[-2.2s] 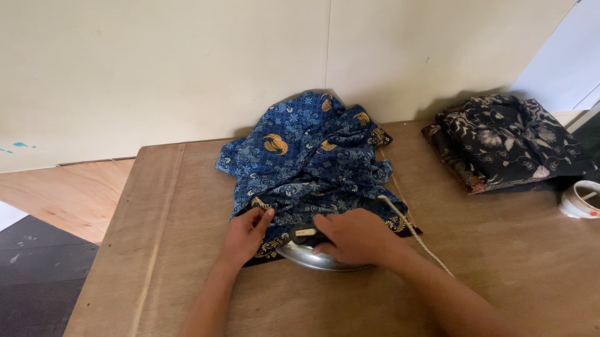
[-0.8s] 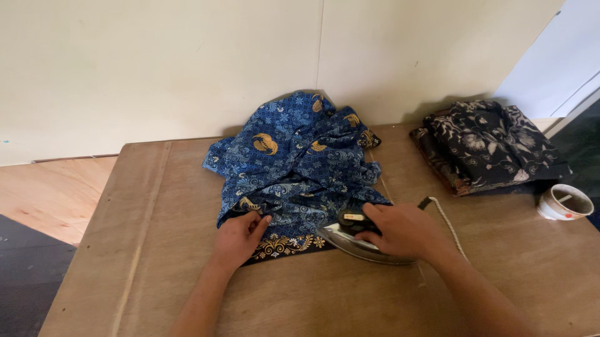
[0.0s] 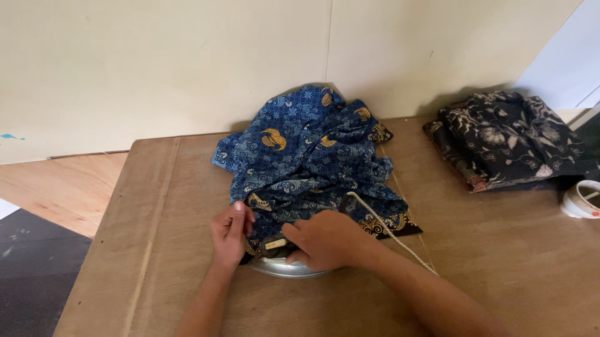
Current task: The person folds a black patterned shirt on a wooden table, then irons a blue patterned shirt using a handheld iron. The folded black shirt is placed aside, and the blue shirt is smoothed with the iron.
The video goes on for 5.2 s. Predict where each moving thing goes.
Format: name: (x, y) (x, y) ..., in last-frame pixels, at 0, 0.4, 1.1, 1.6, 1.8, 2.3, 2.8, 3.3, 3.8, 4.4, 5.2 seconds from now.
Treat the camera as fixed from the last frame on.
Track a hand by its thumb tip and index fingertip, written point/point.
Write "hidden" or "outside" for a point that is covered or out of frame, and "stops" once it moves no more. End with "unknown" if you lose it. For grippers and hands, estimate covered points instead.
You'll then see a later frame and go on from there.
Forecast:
metal clothes iron with black handle: (296, 256) (282, 258) (294, 252) (340, 238) (360, 233) (378, 233) (319, 247) (279, 255) (283, 249) (315, 243) (378, 234)
left hand: (238, 204)/(253, 221) (224, 204)/(244, 219) (235, 203)/(252, 220) (276, 213)/(263, 224) (276, 215)/(264, 224) (276, 216)/(265, 223) (260, 205)/(254, 218) (237, 197)/(241, 211) (241, 198)/(248, 215) (250, 200)/(255, 216) (314, 253)/(317, 231)
right hand: (289, 262)/(300, 238) (272, 267)/(283, 241) (283, 259)/(292, 230) (328, 240)/(340, 219) (349, 234)/(365, 215) (366, 234)/(383, 215) (310, 253)/(322, 230) (267, 264)/(279, 239) (268, 254)/(280, 229) (301, 246)/(313, 224) (365, 231)/(383, 214)

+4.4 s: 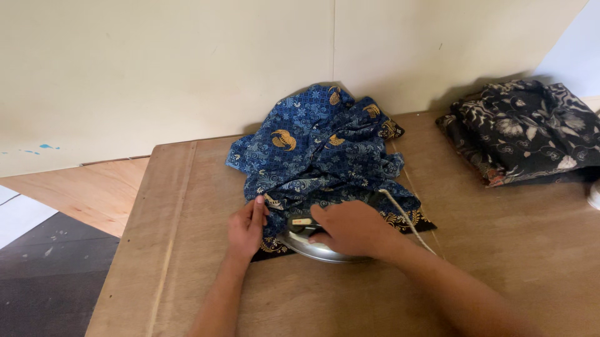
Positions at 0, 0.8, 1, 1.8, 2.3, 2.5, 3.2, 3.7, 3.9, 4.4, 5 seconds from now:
metal clothes iron with black handle: (324, 239) (388, 228) (388, 227) (389, 228) (349, 237) (323, 242) (285, 250) (283, 249) (285, 248) (300, 245) (332, 240)
left hand: (261, 198)/(266, 214) (324, 248)/(328, 226) (320, 245)/(324, 230) (310, 231)/(299, 240) (290, 219)/(278, 235) (274, 209)/(265, 227) (241, 199)/(248, 221) (250, 199)/(255, 220) (249, 199)/(252, 219) (260, 202)/(259, 223) (282, 212)/(285, 216)
right hand: (311, 241)/(323, 220) (376, 226)/(393, 208) (375, 226)/(393, 208) (377, 225)/(390, 207) (338, 243)/(350, 222) (314, 248)/(324, 226) (274, 258)/(284, 233) (274, 257)/(285, 233) (274, 256)/(286, 232) (286, 251)/(297, 227) (318, 241)/(330, 220)

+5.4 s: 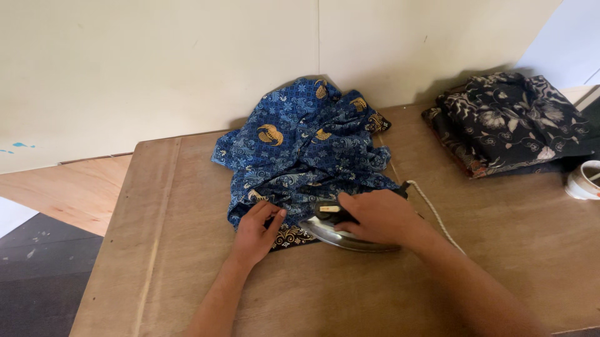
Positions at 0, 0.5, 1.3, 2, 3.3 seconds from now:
metal clothes iron with black handle: (350, 227) (373, 224) (388, 225) (356, 229) (281, 249)
left hand: (284, 211)/(281, 213) (285, 212)/(283, 213) (285, 213)/(281, 212) (284, 213)/(280, 212) (228, 198)/(249, 212)
right hand: (337, 228)/(350, 208) (362, 224)/(379, 206) (377, 225)/(393, 206) (344, 234)/(359, 214) (269, 258)/(280, 232)

